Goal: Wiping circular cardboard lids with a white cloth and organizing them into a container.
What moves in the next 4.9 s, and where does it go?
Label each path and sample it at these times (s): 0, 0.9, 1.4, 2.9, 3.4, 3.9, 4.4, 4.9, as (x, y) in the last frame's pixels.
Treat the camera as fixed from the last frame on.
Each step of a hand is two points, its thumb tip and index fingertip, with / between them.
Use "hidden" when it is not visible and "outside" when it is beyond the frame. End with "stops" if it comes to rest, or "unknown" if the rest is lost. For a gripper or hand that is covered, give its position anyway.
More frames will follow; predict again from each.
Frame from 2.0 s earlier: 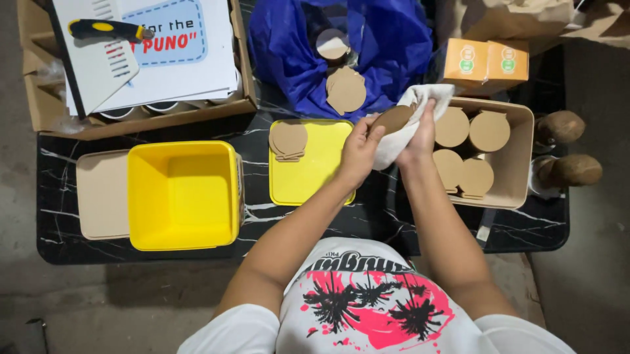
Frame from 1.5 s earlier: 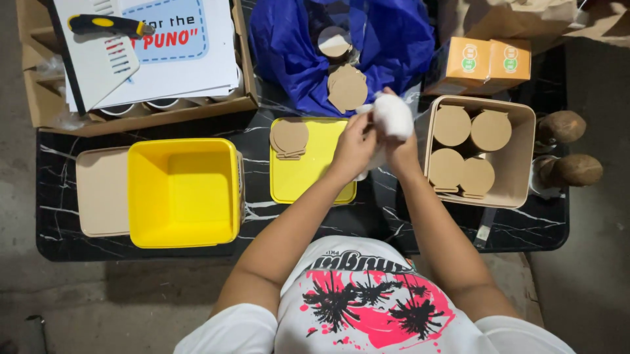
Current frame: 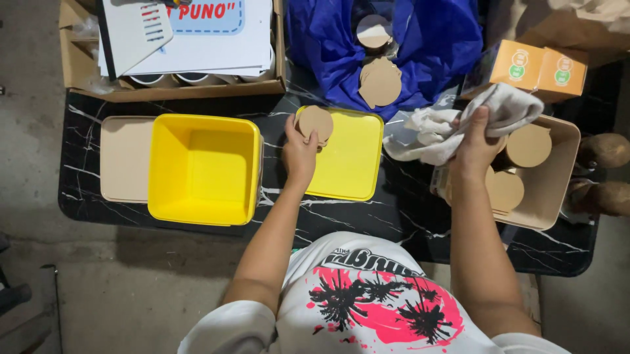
white cloth: (472, 120) (460, 123) (413, 111) (444, 99) (407, 128) (421, 105) (425, 106) (436, 113)
round cardboard lid: (380, 84) (374, 83) (386, 108) (413, 124) (403, 125) (394, 126) (398, 129) (400, 125)
left hand: (315, 131)/(291, 114) (373, 109)/(356, 75) (385, 117)/(387, 110) (402, 138)/(396, 138) (384, 111)/(397, 114) (397, 131)/(398, 126) (402, 136)/(394, 131) (405, 123)/(400, 117)
right hand: (484, 107)/(487, 102) (473, 121)/(461, 112) (403, 114)/(422, 90) (437, 94)/(439, 88) (393, 130)/(403, 102) (414, 115)/(414, 105) (421, 102)/(419, 95) (436, 100)/(423, 98)

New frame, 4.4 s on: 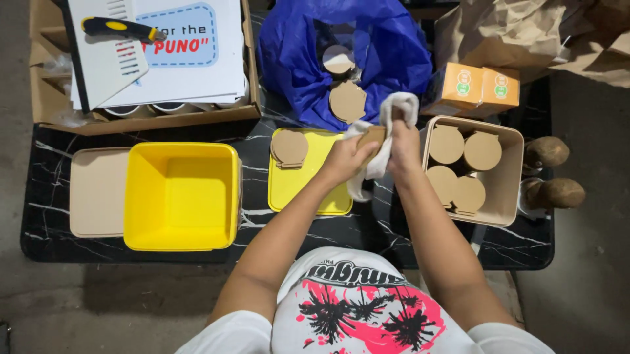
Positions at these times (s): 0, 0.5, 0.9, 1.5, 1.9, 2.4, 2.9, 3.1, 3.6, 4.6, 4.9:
white cloth: (394, 118) (404, 124) (396, 121) (408, 134) (424, 128) (423, 134) (421, 135) (424, 134) (420, 136) (384, 132) (381, 115)
round cardboard lid: (371, 141) (372, 137) (369, 137) (363, 138) (287, 139) (291, 140) stops
round cardboard lid: (348, 101) (348, 101) (348, 101) (348, 101) (348, 101) (348, 101) (348, 101) (348, 101) (348, 101) (377, 112) (362, 140)
left hand: (375, 147)/(367, 143) (376, 135)/(372, 130) (370, 129)/(369, 126) (351, 135)/(350, 137) (276, 137)/(271, 141) (281, 131)/(288, 124) (304, 155)/(313, 129) (317, 156)/(299, 124) (345, 133)/(338, 114) (364, 128)/(358, 112) (371, 138)/(367, 130)
right hand: (390, 115)/(388, 109) (402, 112)/(391, 111) (388, 123)/(388, 103) (416, 115)/(414, 111) (424, 123)/(430, 113) (422, 128)/(429, 118) (422, 128)/(428, 120) (422, 128)/(429, 119) (421, 135)/(425, 123) (369, 150)/(392, 108) (377, 116)/(390, 102)

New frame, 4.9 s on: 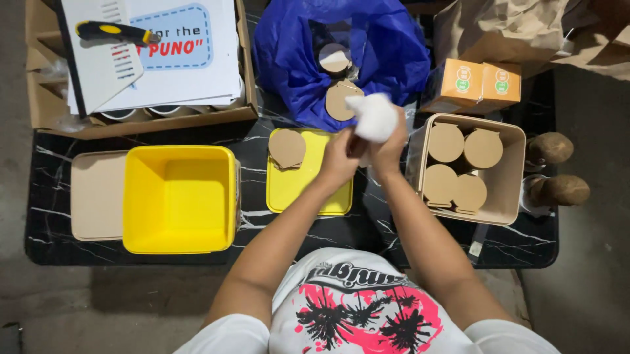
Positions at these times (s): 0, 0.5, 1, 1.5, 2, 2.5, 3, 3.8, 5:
white cloth: (375, 118) (378, 118) (393, 111) (367, 116) (385, 111) (387, 111) (396, 111) (410, 129) (413, 133)
round cardboard lid: (356, 144) (359, 146) (365, 123) (348, 127) (357, 122) (364, 122) (371, 121) (275, 143) (290, 143)
round cardboard lid: (343, 101) (343, 101) (343, 101) (343, 101) (343, 101) (343, 101) (343, 101) (343, 101) (345, 118)
left hand: (366, 141)/(362, 133) (365, 147)/(365, 146) (363, 134)/(361, 126) (353, 119)/(354, 113) (355, 128)/(352, 120) (361, 127)/(363, 126) (366, 122)/(368, 123) (276, 160)/(278, 157) (344, 121)/(329, 108)
right hand: (370, 119)/(383, 105) (373, 124)/(379, 111) (378, 119)/(383, 113) (357, 123)/(361, 113) (372, 115)/(372, 109) (380, 114)/(378, 108) (392, 104)/(386, 112) (409, 126)/(419, 111) (413, 136)/(418, 116)

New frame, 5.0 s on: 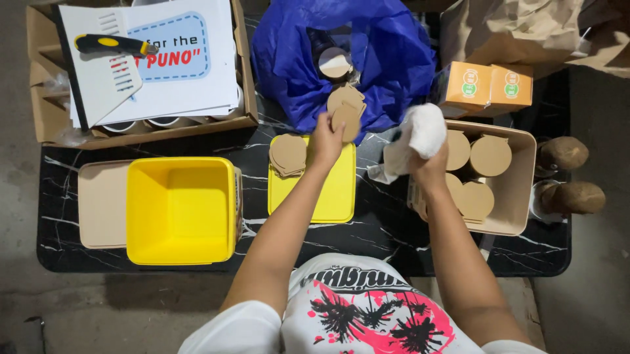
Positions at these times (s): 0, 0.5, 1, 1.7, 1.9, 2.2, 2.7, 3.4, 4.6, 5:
white cloth: (415, 138) (375, 109) (390, 110) (413, 119) (375, 139) (408, 111) (415, 116) (438, 128) (428, 141) (421, 138)
round cardboard lid: (345, 121) (356, 141) (364, 137) (376, 133) (378, 136) (380, 142) (337, 143) (285, 145) stops
round cardboard lid: (345, 98) (345, 98) (345, 98) (345, 98) (345, 98) (345, 98) (345, 98) (345, 98) (352, 100) (350, 117)
left hand: (345, 124)/(330, 110) (359, 142)/(358, 126) (365, 150)/(367, 132) (361, 132)/(360, 117) (355, 124)/(358, 111) (384, 147)/(385, 128) (392, 157)/(387, 145) (282, 152)/(265, 143) (347, 103)/(347, 81) (363, 116)/(353, 95)
right hand: (415, 141)/(420, 120) (366, 112)/(386, 86) (385, 114)/(391, 105) (426, 112)/(412, 105) (373, 141)/(377, 125) (394, 116)/(394, 114) (426, 104)/(417, 103) (449, 116)/(449, 111) (428, 137)/(431, 127) (419, 134)/(423, 123)

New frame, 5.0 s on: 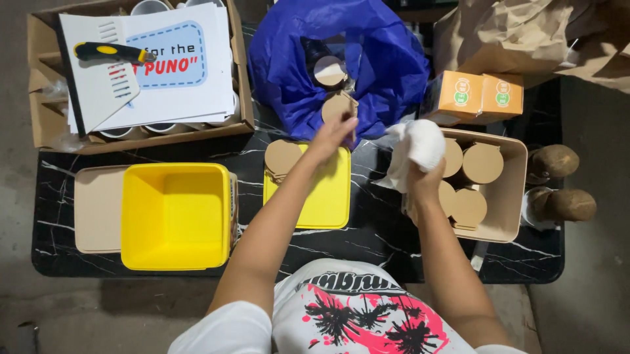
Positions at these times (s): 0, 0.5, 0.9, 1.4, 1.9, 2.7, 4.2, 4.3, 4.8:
white cloth: (416, 149) (390, 124) (376, 122) (387, 122) (387, 139) (375, 137) (424, 130) (422, 133) (417, 134)
round cardboard lid: (346, 128) (367, 163) (366, 148) (370, 149) (358, 155) (358, 160) hidden (284, 151) (284, 151)
left hand: (360, 127)/(350, 106) (365, 155)/(374, 167) (362, 156)/(365, 164) (367, 158)/(365, 164) (354, 153)/(354, 158) (357, 151)/(357, 148) (297, 124)/(289, 116) (330, 118)/(324, 108) (342, 112)/(330, 96)
right hand: (414, 146)/(418, 134) (380, 131)/(377, 133) (371, 131)/(370, 133) (380, 131)/(377, 131) (392, 129)/(379, 125) (362, 145)/(375, 132) (429, 126)/(434, 121) (426, 125)/(431, 120) (416, 130)/(419, 122)

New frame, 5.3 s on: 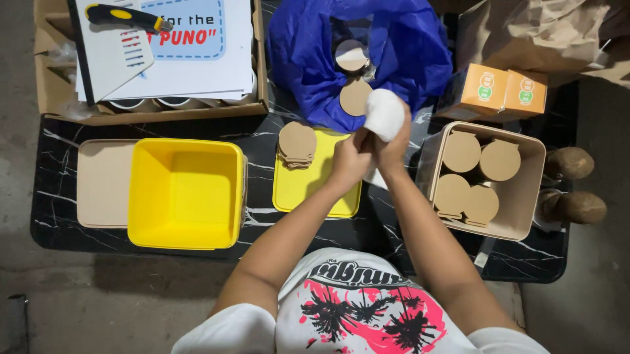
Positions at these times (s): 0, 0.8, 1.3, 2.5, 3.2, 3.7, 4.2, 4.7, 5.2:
white cloth: (384, 116) (392, 127) (408, 120) (401, 131) (431, 137) (423, 139) (417, 136) (392, 124) (386, 116)
round cardboard lid: (366, 140) (369, 148) (375, 133) hidden (296, 123) (299, 142) stops
left hand: (370, 140)/(370, 130) (376, 149)/(376, 142) (368, 146)/(366, 127) (383, 138)/(380, 134) (289, 127)/(288, 124) (295, 162)/(300, 155) (364, 113)/(345, 91) (379, 131)/(376, 128) (374, 138)/(374, 125)
right hand: (373, 119)/(395, 99) (380, 137)/(388, 126) (407, 115)/(403, 114) (413, 114)/(389, 115) (437, 118)/(426, 117) (433, 117)/(417, 120) (437, 119)/(412, 116) (387, 130)/(391, 113) (385, 121)/(393, 96)

